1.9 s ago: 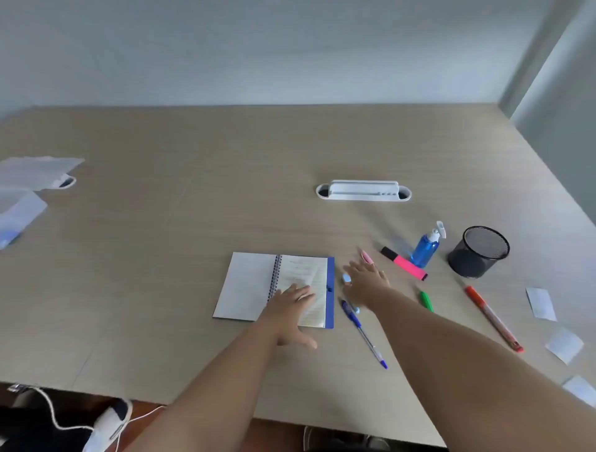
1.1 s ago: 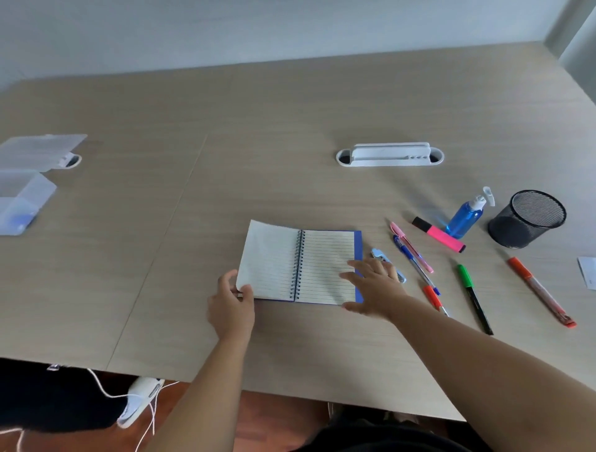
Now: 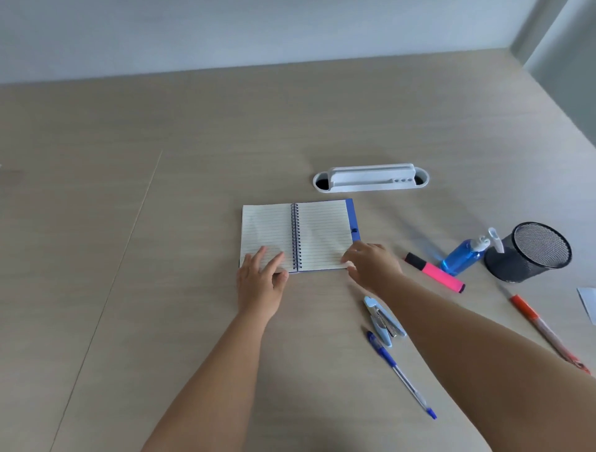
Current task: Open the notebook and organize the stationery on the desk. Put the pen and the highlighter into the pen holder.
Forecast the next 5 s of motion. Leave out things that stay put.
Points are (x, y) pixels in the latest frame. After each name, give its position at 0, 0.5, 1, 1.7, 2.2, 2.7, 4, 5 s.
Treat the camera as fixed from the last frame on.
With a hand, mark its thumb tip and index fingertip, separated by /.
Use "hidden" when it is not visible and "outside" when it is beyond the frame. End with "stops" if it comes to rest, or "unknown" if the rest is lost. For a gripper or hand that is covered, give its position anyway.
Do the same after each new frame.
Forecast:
pink pen: (412, 295) (412, 295) (412, 295) (428, 282) outside outside stops
blue ballpoint pen: (400, 374) (400, 374) (400, 374) (409, 375) (446, 342) (571, 241) hidden (561, 235)
blue ballpoint pen: (419, 307) (419, 307) (419, 307) (419, 307) (419, 307) (419, 307) (419, 307) (453, 306)
green-capped marker: (487, 347) (487, 347) (487, 347) (487, 347) (487, 347) (487, 347) outside outside
white marker with red-orange cap: (455, 378) (455, 378) (455, 378) (455, 378) (455, 378) (455, 378) (455, 378) outside
left hand: (284, 273)/(281, 258) (285, 260)/(283, 242) (358, 311)/(381, 294) (377, 368)/(385, 349) (444, 341)/(452, 335) (593, 237)/(583, 221) (589, 257)/(591, 239) (439, 303)/(442, 298)
right hand: (352, 262)/(342, 257) (353, 256)/(344, 248) (420, 311)/(418, 296) (435, 303)/(438, 300) (589, 246)/outside (569, 291)/(590, 274) (564, 313)/(576, 288) outside

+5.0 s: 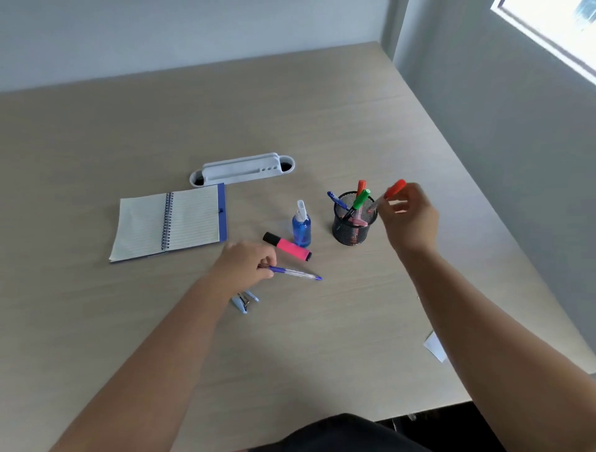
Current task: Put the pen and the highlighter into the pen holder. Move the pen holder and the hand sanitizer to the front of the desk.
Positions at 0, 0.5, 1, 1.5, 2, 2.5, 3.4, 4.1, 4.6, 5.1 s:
blue ballpoint pen: (341, 204) (341, 204) (341, 204) (341, 204) (341, 204) (341, 204) (318, 244) (205, 176) (211, 162) (212, 159)
blue ballpoint pen: (292, 272) (344, 203) (346, 213) (346, 213) (346, 213) (343, 231) (337, 267) (223, 198) (224, 185) (225, 181)
green-capped marker: (359, 203) (359, 203) (359, 203) (359, 203) (359, 203) (359, 203) (334, 238) (225, 175) (233, 163) (234, 160)
thick orange marker: (360, 192) (360, 192) (360, 192) (360, 192) (360, 192) (360, 192) (341, 232) (234, 171) (241, 162) (242, 159)
white marker with red-orange cap: (386, 196) (354, 207) (354, 207) (354, 207) (354, 207) (354, 207) (330, 252) (219, 185) (224, 173) (226, 169)
pink highlighter with black cap: (288, 247) (288, 247) (285, 254) (305, 273) (410, 205) (381, 203) (353, 259) (240, 193) (243, 181) (241, 179)
light blue stapler: (244, 300) (244, 300) (239, 291) (258, 283) (330, 231) (342, 214) (318, 266) (205, 194) (209, 179) (210, 176)
black mesh pen holder: (354, 220) (354, 220) (354, 220) (354, 220) (354, 220) (354, 220) (340, 259) (238, 194) (240, 184) (240, 184)
left hand: (271, 271)/(273, 266) (353, 202)/(344, 180) (249, 291)/(237, 297) (265, 293)/(258, 293) (338, 238)/(331, 238) (340, 224)/(335, 215) (242, 291)/(222, 268) (224, 286)/(203, 263) stops
right hand: (381, 200)/(387, 195) (335, 273)/(325, 267) (302, 273)/(299, 254) (323, 282)/(319, 273) (394, 201)/(391, 209) (367, 203)/(374, 196) (325, 278)/(348, 239) (220, 207)/(247, 179) (227, 199)/(261, 172) (297, 250)/(321, 238)

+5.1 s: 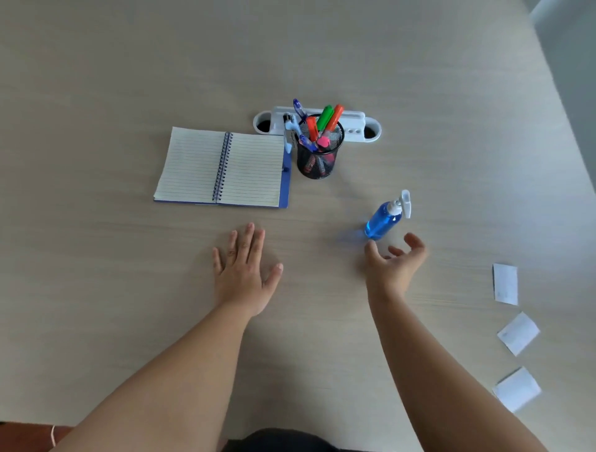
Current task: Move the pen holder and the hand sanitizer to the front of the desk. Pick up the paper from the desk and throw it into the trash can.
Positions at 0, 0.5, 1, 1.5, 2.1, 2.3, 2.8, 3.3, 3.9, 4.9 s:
blue hand sanitizer pump bottle: (385, 219) (371, 155) (362, 127) stops
small white paper slip: (506, 283) (506, 283) (506, 283) (506, 283) (506, 283) (506, 283) (506, 283) (504, 276) (518, 308) (532, 329)
small white paper slip: (519, 334) (519, 334) (519, 334) (519, 334) (519, 334) (519, 334) (519, 334) (540, 329) (546, 290) (523, 331)
small white paper slip: (517, 389) (517, 389) (517, 389) (517, 389) (517, 389) (517, 389) (517, 389) (517, 389) (520, 394) (529, 426)
left hand: (277, 264)/(258, 229) (278, 263)/(258, 230) (278, 263)/(258, 229) (278, 264)/(258, 228) (276, 264)/(259, 231) (291, 271)/(302, 254) (497, 299)/(487, 258) (510, 291)/(513, 267) (521, 326)/(504, 315) (523, 328)/(535, 317)
right hand: (369, 242)/(400, 236) (353, 170)/(367, 162) (346, 143)/(368, 130) (309, 174)/(308, 169) (348, 195)/(347, 193) (420, 244)/(421, 242) (514, 343)/(558, 322) (512, 343)/(532, 335) (502, 386)/(529, 360) (527, 413)/(538, 426)

